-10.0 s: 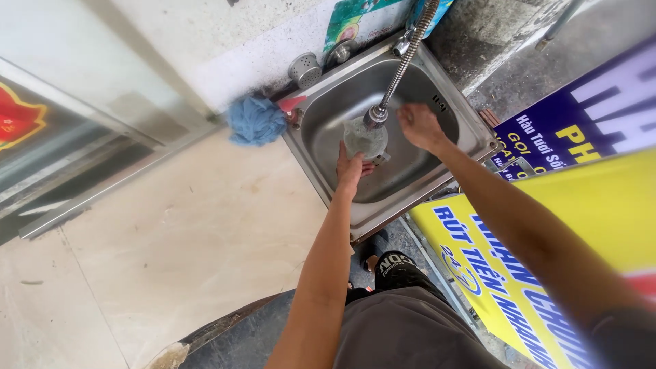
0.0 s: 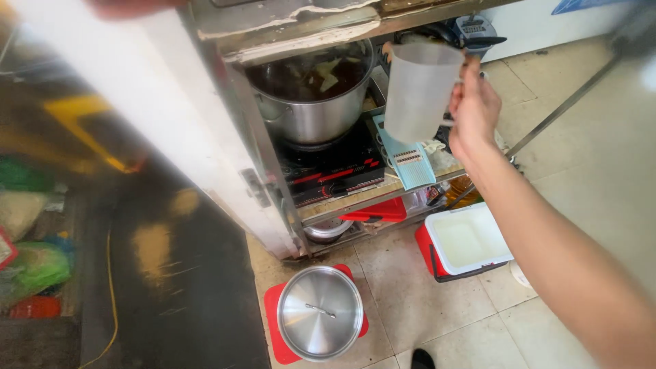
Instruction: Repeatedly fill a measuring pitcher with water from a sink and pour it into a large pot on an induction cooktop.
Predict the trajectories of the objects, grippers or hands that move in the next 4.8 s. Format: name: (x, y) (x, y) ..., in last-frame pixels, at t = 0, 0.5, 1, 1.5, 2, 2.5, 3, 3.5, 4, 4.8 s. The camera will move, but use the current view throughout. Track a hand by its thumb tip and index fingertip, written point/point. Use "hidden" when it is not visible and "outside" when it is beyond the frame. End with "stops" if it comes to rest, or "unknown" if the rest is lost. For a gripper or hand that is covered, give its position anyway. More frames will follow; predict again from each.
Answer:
translucent plastic measuring pitcher: (421, 90) (466, 300) outside hidden hidden hidden hidden hidden hidden hidden
right hand: (471, 65)/(458, 82) (529, 288)/(511, 294) outside unknown

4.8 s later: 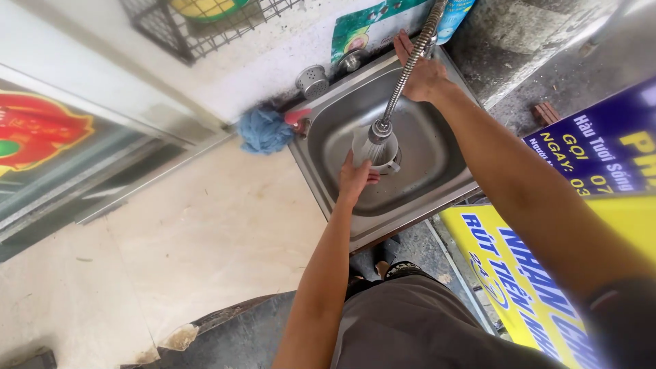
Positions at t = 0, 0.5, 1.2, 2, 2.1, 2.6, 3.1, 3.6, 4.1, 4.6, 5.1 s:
translucent plastic measuring pitcher: (375, 150) (377, 150) (379, 149) (377, 148) (378, 147) (376, 147) (374, 146) (372, 146) (368, 154) (345, 145) (123, 201)
left hand: (368, 162)/(354, 145) (371, 162)/(356, 145) (373, 160)/(356, 145) (372, 159)/(355, 145) (372, 159)/(354, 145) (370, 159)/(353, 144) (368, 158)/(351, 145) (367, 159)/(351, 145) (361, 168)/(351, 152) (334, 169)/(328, 154) outside/(22, 347)
right hand: (406, 82)/(400, 34) (404, 79)/(402, 34) (401, 81)/(403, 34) (401, 82)/(402, 33) (403, 80)/(403, 33) (412, 61)/(402, 38) (401, 59)/(400, 39) (402, 56)/(403, 40) (414, 111)/(419, 82) (379, 142)/(377, 165) (117, 189)/(125, 195)

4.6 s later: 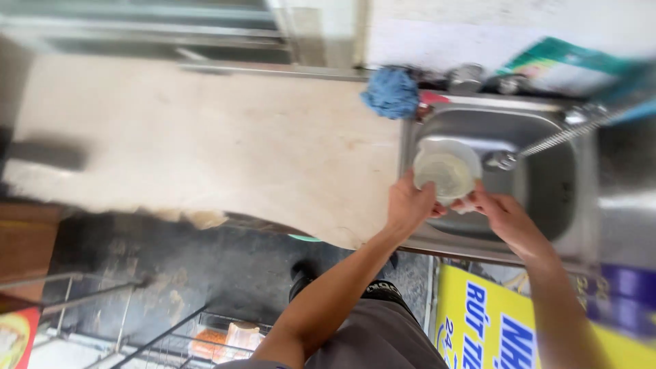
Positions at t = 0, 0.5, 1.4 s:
translucent plastic measuring pitcher: (446, 170) (231, 91) outside
left hand: (428, 185)/(426, 168) (103, 182)/(107, 156) outside
right hand: (476, 187)/(455, 204) (236, 78)/(236, 87) outside

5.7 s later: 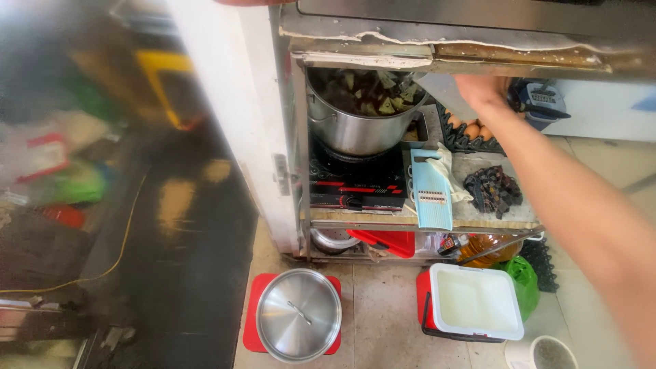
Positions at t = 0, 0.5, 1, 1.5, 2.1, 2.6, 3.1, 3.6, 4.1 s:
translucent plastic measuring pitcher: (436, 86) (574, 259) outside hidden hidden hidden hidden hidden hidden
right hand: (466, 72)/(480, 54) outside outside unknown

